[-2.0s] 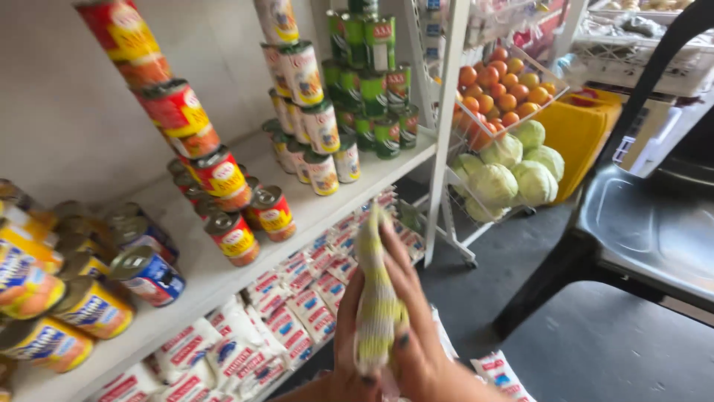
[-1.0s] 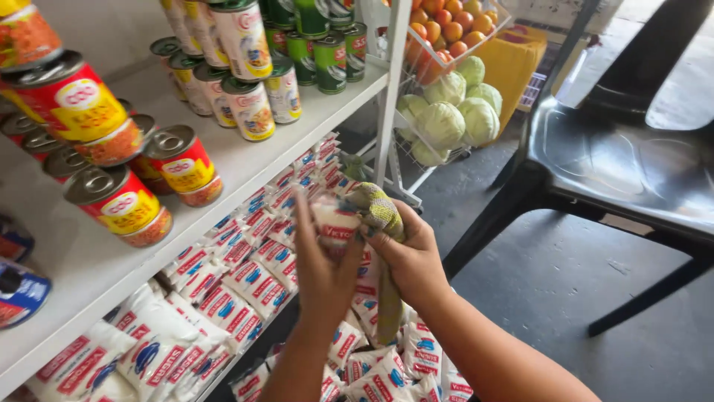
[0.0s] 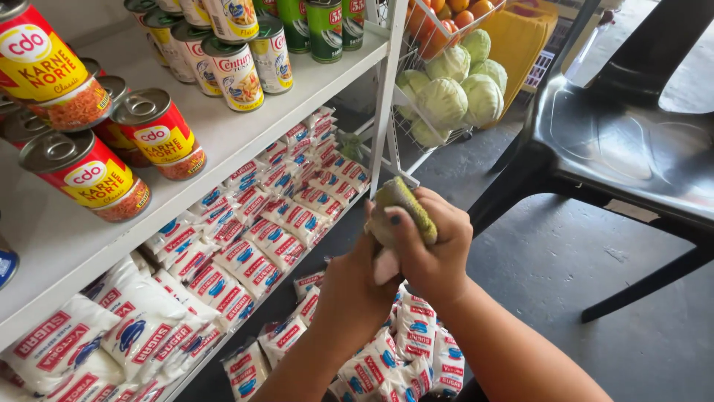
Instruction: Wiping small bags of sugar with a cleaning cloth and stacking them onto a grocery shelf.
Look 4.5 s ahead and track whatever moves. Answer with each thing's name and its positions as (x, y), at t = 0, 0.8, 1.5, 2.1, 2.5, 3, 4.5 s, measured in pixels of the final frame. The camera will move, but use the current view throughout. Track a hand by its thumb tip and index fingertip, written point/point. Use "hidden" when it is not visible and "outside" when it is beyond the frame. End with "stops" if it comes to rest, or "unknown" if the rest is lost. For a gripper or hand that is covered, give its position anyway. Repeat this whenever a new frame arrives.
yellow-green striped cleaning cloth: (402, 212) (416, 208) (432, 226) (398, 257) (427, 181) (374, 203) (411, 218)
small Victoria sugar bag: (386, 259) (386, 251) (379, 241) (347, 221) (391, 258) (337, 196) (320, 218)
left hand: (401, 272)/(390, 233) (394, 269)/(389, 234) (388, 275)/(374, 256) (360, 253)/(334, 196) (398, 303)/(395, 282) (351, 230)/(352, 215) (318, 242)/(299, 203)
right hand: (395, 216)/(400, 231) (460, 207)/(433, 205) (468, 170)/(451, 182) (420, 185)/(407, 203) (416, 191)/(424, 220) (360, 233)/(386, 185) (443, 164)/(420, 199)

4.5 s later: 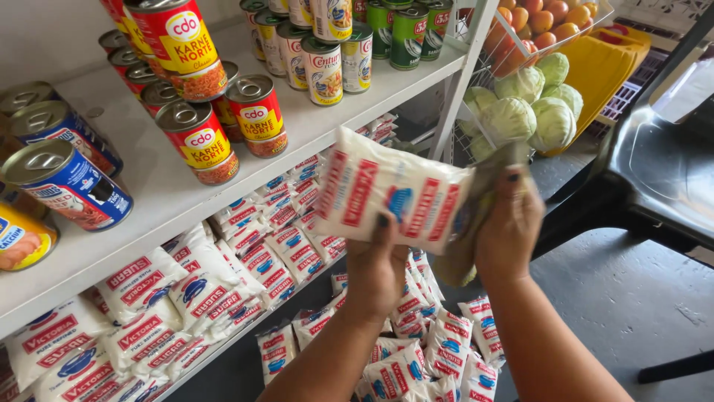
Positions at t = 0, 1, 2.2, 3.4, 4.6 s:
yellow-green striped cleaning cloth: (477, 212) (409, 188) (436, 215) (404, 260) (412, 287)
small Victoria sugar bag: (393, 199) (399, 241) (393, 230) (373, 205) (370, 207)
left hand: (390, 218)/(373, 184) (413, 269)/(395, 245) (412, 244)/(401, 236) (358, 205)/(350, 194) (422, 341)/(404, 312)
right hand: (518, 164)/(489, 196) (416, 218)/(420, 196) (390, 230)/(391, 190) (378, 227)/(391, 204) (397, 287)/(389, 268)

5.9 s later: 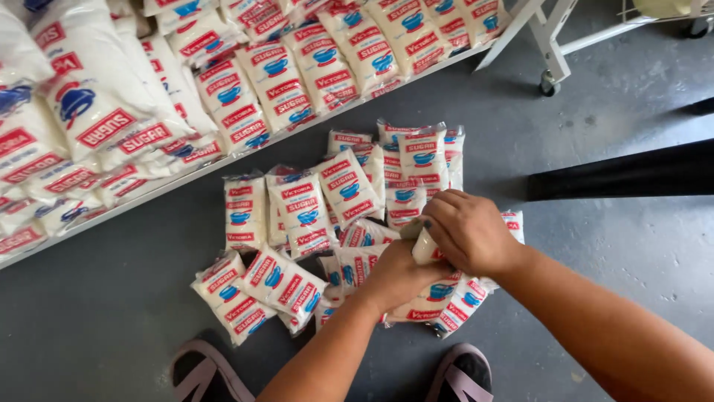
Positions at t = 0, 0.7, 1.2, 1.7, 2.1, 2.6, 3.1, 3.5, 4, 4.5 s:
yellow-green striped cleaning cloth: (417, 228) (384, 223) (414, 280) (457, 199) (376, 206) (352, 181) (349, 218) (371, 208) (370, 207) (381, 238)
small Victoria sugar bag: (430, 285) (406, 213) (367, 198) (384, 192) (355, 187) (362, 245) (369, 262) (384, 260) (366, 253) (336, 207)
left hand: (455, 273)/(452, 258) (347, 203)/(395, 196) (386, 207)/(355, 187) (388, 218)/(371, 180) (326, 179)/(346, 147) (345, 174)/(388, 157) (365, 177)/(425, 179) (379, 191)/(447, 210) (334, 206)/(407, 198) (320, 202)/(348, 188)
right hand: (425, 224)/(425, 224) (388, 281)/(377, 232) (426, 197)/(413, 201) (470, 156)/(433, 167) (403, 274)/(393, 210) (387, 240)/(376, 167) (380, 232)/(359, 176) (396, 204)/(380, 184) (394, 262)/(373, 221) (419, 256)/(390, 216)

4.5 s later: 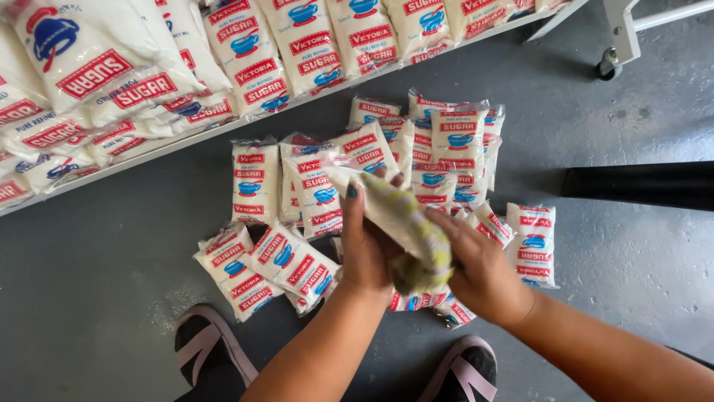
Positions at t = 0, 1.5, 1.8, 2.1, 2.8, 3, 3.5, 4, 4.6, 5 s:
yellow-green striped cleaning cloth: (413, 234) (505, 170) (500, 77) (493, 69) (559, 90) (511, 130) (467, 159) (659, 258) outside outside
small Victoria sugar bag: (374, 201) (537, 62) outside outside outside stops
small Victoria sugar bag: (366, 151) (366, 151) (366, 151) (366, 151) (366, 151) (366, 151) (441, 173) hidden hidden hidden
left hand: (350, 187)/(380, 171) (494, 68)/(462, 43) outside outside (462, 95)/(489, 39) (418, 227)/(426, 147) (385, 186)/(372, 149) (524, 248)/(540, 214) outside/(647, 329) (602, 313)/(564, 214)
right hand: (453, 258)/(428, 213) (520, 123)/(520, 117) (535, 37)/(537, 29) (521, 16)/(515, 21) (598, 61)/(579, 53) (540, 111)/(536, 98) (474, 152)/(467, 151) outside outside outside

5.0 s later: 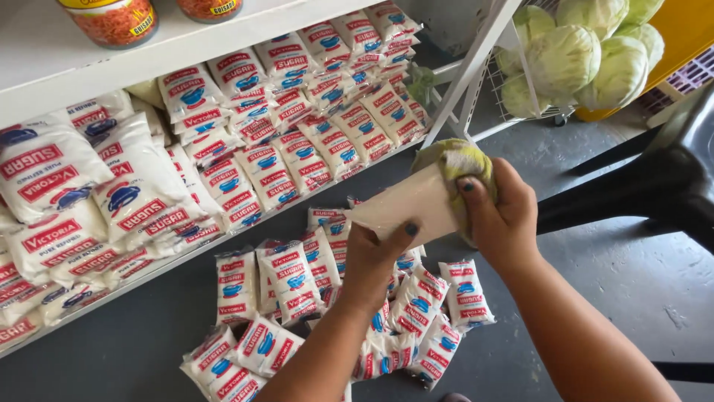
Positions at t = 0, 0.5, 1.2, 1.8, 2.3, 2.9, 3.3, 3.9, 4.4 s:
yellow-green striped cleaning cloth: (460, 173) (420, 209) (349, 229) (378, 222) (444, 205) (448, 188) (343, 241) (381, 236) (368, 234)
small Victoria sugar bag: (411, 207) (377, 240) (395, 205) (401, 286) (399, 292) (378, 265) (359, 289) (356, 229) (337, 230)
left hand: (418, 229)/(403, 203) (330, 186)/(382, 188) (348, 191)/(398, 198) (372, 221)/(426, 237) (368, 231)/(418, 247) (343, 201)/(413, 204) (327, 197)/(378, 189) (349, 206)/(371, 209) (320, 205)/(355, 204)
right hand: (459, 180)/(466, 190) (443, 255)/(428, 191) (349, 292)/(339, 226) (392, 230)/(413, 233) (459, 187)/(461, 211) (465, 179)/(459, 188) (363, 286)/(343, 230) (406, 254)/(398, 230) (385, 247)/(375, 224)

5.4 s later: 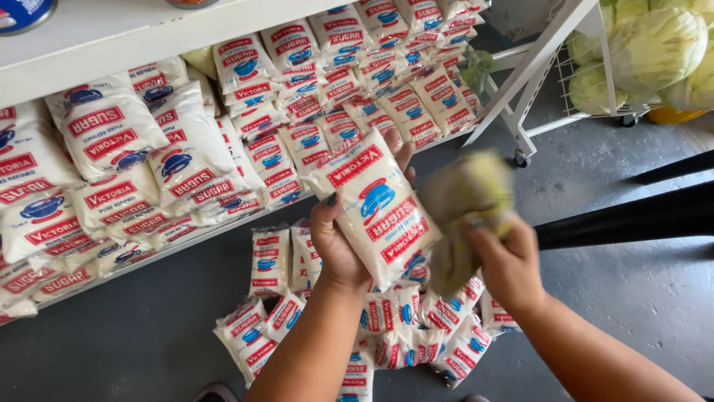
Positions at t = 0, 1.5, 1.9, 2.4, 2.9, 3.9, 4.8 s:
yellow-green striped cleaning cloth: (469, 218) (548, 259) (491, 154) (467, 133) (450, 155) (500, 143) (470, 203)
small Victoria sugar bag: (374, 207) (469, 199) (503, 104) (479, 95) (470, 106) (470, 90) (470, 90)
left hand: (334, 197)/(372, 131) (452, 195)/(445, 189) (453, 117)/(455, 105) (443, 145)/(461, 120) (446, 143)/(455, 112) (439, 139)/(442, 95) (412, 222)/(405, 186)
right hand: (464, 227)/(459, 229) (546, 220)/(512, 180) (496, 134)/(521, 112) (478, 124)/(496, 103) (479, 121)/(469, 132) (459, 133)/(465, 113) (489, 174)/(485, 175)

